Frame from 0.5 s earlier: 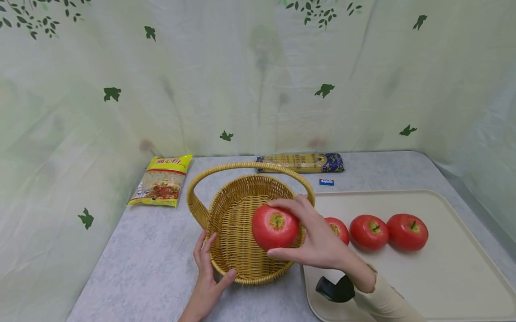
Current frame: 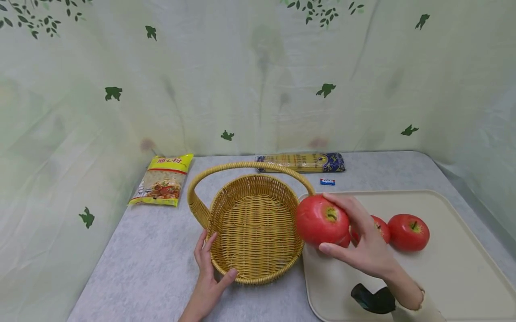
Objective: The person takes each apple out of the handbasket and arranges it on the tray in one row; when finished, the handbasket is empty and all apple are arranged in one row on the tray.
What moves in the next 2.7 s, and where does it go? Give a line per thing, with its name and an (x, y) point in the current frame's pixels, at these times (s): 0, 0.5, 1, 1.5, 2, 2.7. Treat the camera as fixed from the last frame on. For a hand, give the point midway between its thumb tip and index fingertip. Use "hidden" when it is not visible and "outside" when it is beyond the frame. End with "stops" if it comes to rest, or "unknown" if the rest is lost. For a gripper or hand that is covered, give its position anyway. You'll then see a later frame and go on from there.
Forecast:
red apple: (322, 222) (379, 209) (424, 207) (450, 212) (454, 221) (446, 229)
right hand: (313, 219) (375, 207) (419, 202) (446, 206) (450, 213) (442, 221)

